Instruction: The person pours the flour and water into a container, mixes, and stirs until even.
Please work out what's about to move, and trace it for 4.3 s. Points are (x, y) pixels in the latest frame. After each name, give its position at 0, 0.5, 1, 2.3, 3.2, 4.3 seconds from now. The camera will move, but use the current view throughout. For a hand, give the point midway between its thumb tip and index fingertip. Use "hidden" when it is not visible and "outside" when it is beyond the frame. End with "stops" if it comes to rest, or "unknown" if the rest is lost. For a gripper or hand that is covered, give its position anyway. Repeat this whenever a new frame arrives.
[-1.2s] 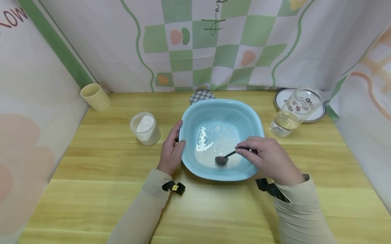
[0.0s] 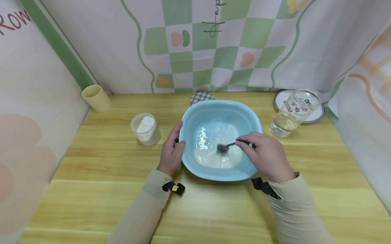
dark metal spoon: (232, 144) (225, 148) (222, 155) (213, 146) (214, 156) (222, 149)
right hand: (244, 144) (238, 145) (234, 150) (226, 149) (226, 154) (235, 147)

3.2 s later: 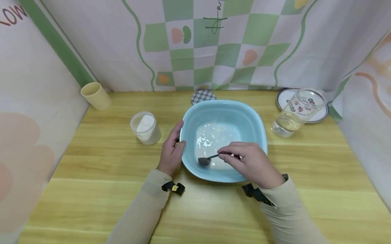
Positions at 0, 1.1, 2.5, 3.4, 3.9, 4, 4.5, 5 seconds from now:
dark metal spoon: (214, 157) (223, 149) (237, 143) (237, 152) (235, 153) (234, 157) (232, 154) (228, 154)
right hand: (227, 155) (237, 148) (247, 143) (249, 149) (248, 150) (245, 153) (245, 151) (241, 151)

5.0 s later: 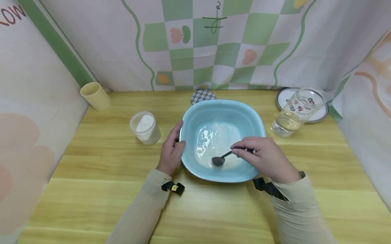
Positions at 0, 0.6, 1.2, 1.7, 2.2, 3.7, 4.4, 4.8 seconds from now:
dark metal spoon: (228, 154) (228, 157) (228, 157) (230, 148) (234, 143) (234, 146) (244, 132) (234, 129)
right hand: (241, 151) (239, 154) (239, 154) (243, 147) (245, 143) (247, 141) (254, 136) (244, 130)

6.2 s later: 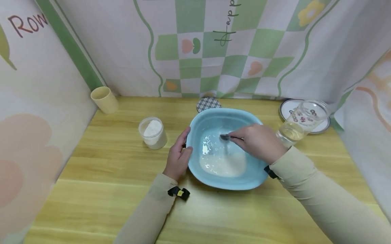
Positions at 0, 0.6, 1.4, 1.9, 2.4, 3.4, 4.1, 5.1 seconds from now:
dark metal spoon: (228, 137) (227, 139) (228, 146) (232, 136) (230, 133) (229, 168) (234, 155) (231, 162)
right hand: (238, 137) (236, 141) (235, 145) (241, 140) (240, 136) (239, 164) (245, 152) (241, 158)

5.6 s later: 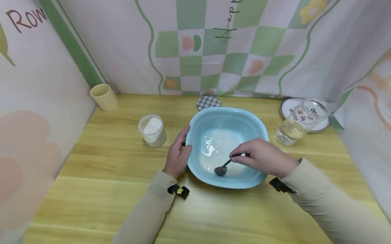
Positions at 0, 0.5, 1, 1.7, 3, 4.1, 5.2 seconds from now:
dark metal spoon: (229, 162) (230, 161) (237, 154) (236, 160) (213, 172) (218, 166) (223, 169)
right hand: (239, 158) (240, 157) (248, 152) (248, 157) (223, 178) (231, 169) (234, 169)

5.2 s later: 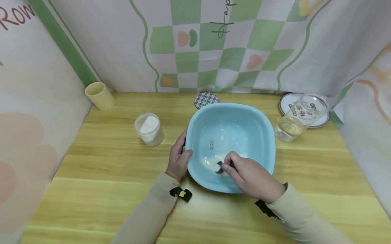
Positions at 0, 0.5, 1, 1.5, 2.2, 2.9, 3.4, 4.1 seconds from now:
dark metal spoon: (221, 167) (244, 165) (224, 168) (234, 165) (246, 164) (250, 169) (238, 174) (245, 173)
right hand: (232, 167) (250, 167) (237, 176) (239, 183) (252, 170) (269, 177) (259, 185) (264, 185)

